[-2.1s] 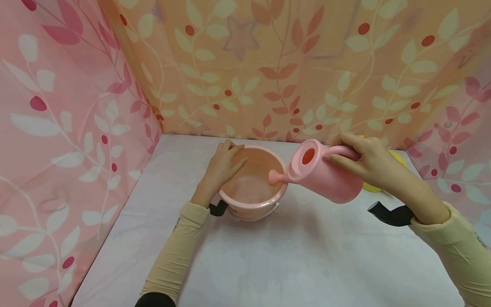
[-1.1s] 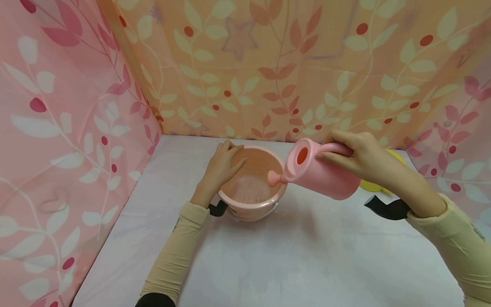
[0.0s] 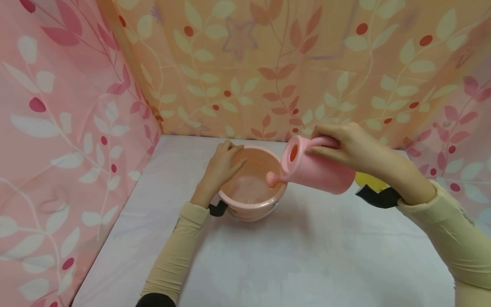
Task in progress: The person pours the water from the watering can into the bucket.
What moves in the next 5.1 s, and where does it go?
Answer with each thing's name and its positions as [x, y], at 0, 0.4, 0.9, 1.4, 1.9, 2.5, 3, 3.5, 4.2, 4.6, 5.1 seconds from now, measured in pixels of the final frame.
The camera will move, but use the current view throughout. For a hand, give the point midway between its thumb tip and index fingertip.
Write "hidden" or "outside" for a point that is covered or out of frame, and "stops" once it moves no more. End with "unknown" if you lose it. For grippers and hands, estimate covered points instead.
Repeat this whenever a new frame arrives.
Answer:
pink watering can: [318, 165] [315, 165] [312, 164] [310, 164] [310, 164] [315, 160] [320, 159] [326, 161] [330, 165] [333, 169] [334, 172]
right hand: [313, 151] [309, 150] [302, 151] [294, 151] [296, 152] [305, 147] [315, 145] [323, 146] [336, 149] [346, 155] [350, 159]

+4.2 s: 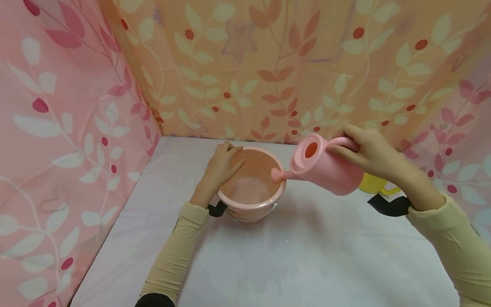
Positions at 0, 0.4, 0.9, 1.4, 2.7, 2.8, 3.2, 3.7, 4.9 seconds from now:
pink watering can: [327, 165] [330, 169] [331, 173] [335, 172] [339, 175] [339, 176] [342, 175] [345, 174] [345, 172]
right hand: [333, 150] [343, 155] [347, 160] [355, 161] [362, 171] [362, 172] [364, 176] [365, 178] [362, 180]

